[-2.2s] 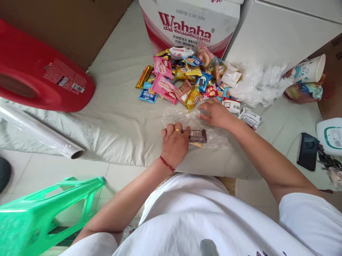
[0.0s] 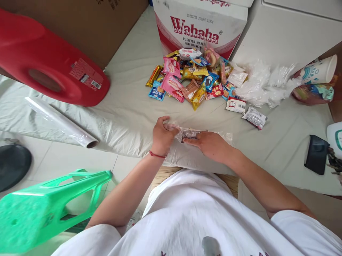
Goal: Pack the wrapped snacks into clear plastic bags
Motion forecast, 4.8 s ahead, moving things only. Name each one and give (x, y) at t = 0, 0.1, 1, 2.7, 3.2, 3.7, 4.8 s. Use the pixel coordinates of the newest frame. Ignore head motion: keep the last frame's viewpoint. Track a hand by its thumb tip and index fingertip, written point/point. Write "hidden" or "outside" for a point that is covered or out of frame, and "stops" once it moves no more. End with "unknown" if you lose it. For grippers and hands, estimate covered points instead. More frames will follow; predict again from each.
brown and yellow snacks in clear plastic: (190, 135) (190, 134) (200, 136) (317, 82) (314, 73) (309, 73) hidden
left hand: (183, 130)/(171, 118) (180, 129)/(174, 122) (194, 136)/(188, 133) unknown
right hand: (198, 144)/(184, 141) (198, 145)/(184, 141) (216, 141)/(215, 140) (329, 76)/(327, 78) (320, 76)/(326, 77) (304, 78)/(305, 78) (244, 71)/(248, 73)

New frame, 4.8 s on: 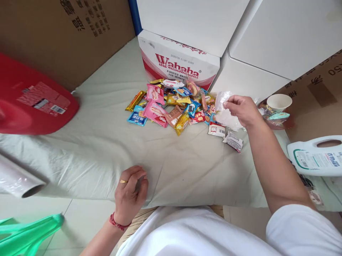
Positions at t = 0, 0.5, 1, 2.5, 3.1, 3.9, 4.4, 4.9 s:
clear plastic sheet: (223, 101) (196, 157) (189, 152) (196, 156) (193, 153) (191, 149) (187, 153) (197, 144)
left hand: (143, 177)/(146, 175) (197, 161)/(194, 154) (191, 150)/(188, 153) (186, 149)/(179, 155) (178, 143)/(185, 150) (180, 146)/(176, 149) (188, 149)/(183, 151) (186, 147)/(182, 148)
right hand: (221, 104)/(224, 106) (198, 154)/(200, 157) (189, 162)/(189, 167) (212, 149)/(212, 155) (204, 153)/(198, 151) (205, 161)/(200, 162) (188, 157)/(188, 150) (208, 155)/(208, 154)

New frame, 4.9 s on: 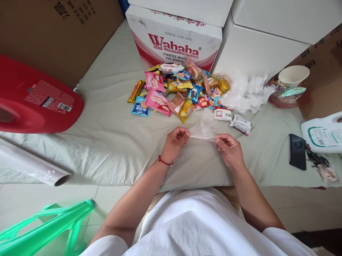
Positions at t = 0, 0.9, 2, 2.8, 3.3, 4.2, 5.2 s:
clear plastic sheet: (203, 130) (196, 137) (201, 146) (205, 143) (204, 141) (208, 142) (204, 151)
left hand: (192, 134)/(188, 135) (185, 129)/(184, 139) (197, 144)/(196, 135) (188, 132)/(193, 135) (194, 137)/(191, 141) (180, 131)/(175, 135) (203, 138)/(197, 137)
right hand: (215, 140)/(215, 139) (207, 137)/(206, 136) (211, 138)/(209, 142) (214, 132)/(213, 134) (215, 128)/(211, 119) (233, 155)/(235, 153) (210, 140)/(209, 141)

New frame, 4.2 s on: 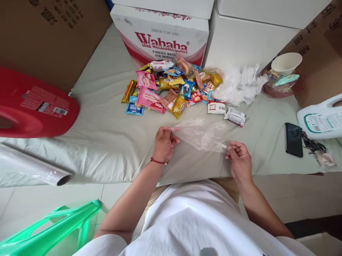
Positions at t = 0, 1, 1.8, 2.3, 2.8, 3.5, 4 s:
clear plastic sheet: (202, 135) (199, 144) (199, 142) (205, 139) (189, 134) (188, 147) (188, 155)
left hand: (173, 127)/(168, 131) (197, 132)/(191, 132) (173, 130)/(177, 132) (174, 128)/(174, 134) (163, 127)/(161, 131) (164, 145)/(162, 147) (191, 145)/(183, 134)
right hand: (227, 146)/(229, 144) (204, 134)/(203, 135) (220, 128)/(216, 126) (181, 136)/(178, 136) (194, 145)/(189, 149) (198, 139)/(197, 138) (190, 142)/(186, 143)

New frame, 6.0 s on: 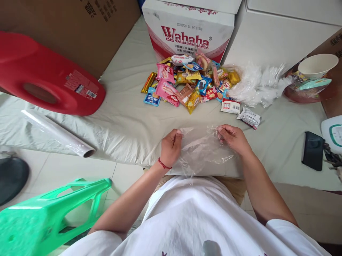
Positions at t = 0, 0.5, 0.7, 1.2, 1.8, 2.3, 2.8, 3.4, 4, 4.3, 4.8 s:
clear plastic sheet: (200, 147) (204, 145) (202, 144) (206, 139) (208, 141) (204, 146) (204, 144) (203, 144) (200, 147) (199, 146) (204, 146)
yellow snack packet: (192, 101) (192, 101) (192, 101) (192, 101) (192, 101) (190, 103) (228, 97) (225, 95) (221, 92) stops
dark blue snack packet: (203, 85) (203, 85) (203, 85) (203, 85) (203, 85) (203, 85) (203, 85) (200, 109) (198, 136) (201, 136) (202, 138)
red snack packet: (209, 94) (209, 94) (209, 94) (209, 94) (209, 94) (209, 94) (209, 94) (209, 94) (209, 94) (209, 94) (202, 99)
left hand: (180, 131)/(181, 140) (179, 119)/(176, 128) (179, 117)/(177, 126) (177, 115)/(176, 120) (190, 126)/(189, 117) (189, 126)/(187, 114) (189, 126)/(187, 115) stops
right hand: (217, 128)/(216, 132) (235, 114)/(233, 116) (225, 122)/(226, 122) (187, 156)/(183, 145) (177, 180)/(171, 165) (199, 106)/(189, 95) (231, 100)/(232, 98) unknown

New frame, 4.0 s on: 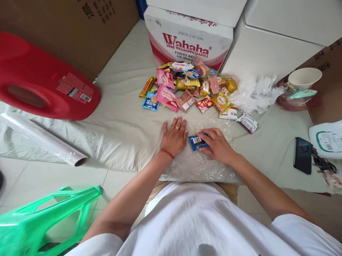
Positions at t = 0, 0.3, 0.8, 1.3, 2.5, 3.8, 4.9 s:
clear plastic sheet: (200, 153) (200, 151) (204, 152) (203, 151) (203, 148) (203, 134) (195, 143)
dark blue snack packet: (198, 142) (202, 142) (202, 144) (202, 144) hidden (205, 148) hidden
red snack packet: (205, 104) (205, 104) (202, 105) (208, 123) (203, 143) (206, 141) (194, 142)
left hand: (187, 130)/(187, 120) (188, 130)/(187, 120) (187, 130)/(187, 119) (188, 130)/(187, 119) (178, 169)/(185, 161) (199, 144)/(205, 143) (181, 141)/(176, 139)
right hand: (201, 149)/(196, 136) (201, 148)/(197, 136) (208, 108)/(200, 102) (208, 125)/(204, 121) (225, 181)/(222, 174) (202, 122)/(202, 118) (204, 153)/(188, 145)

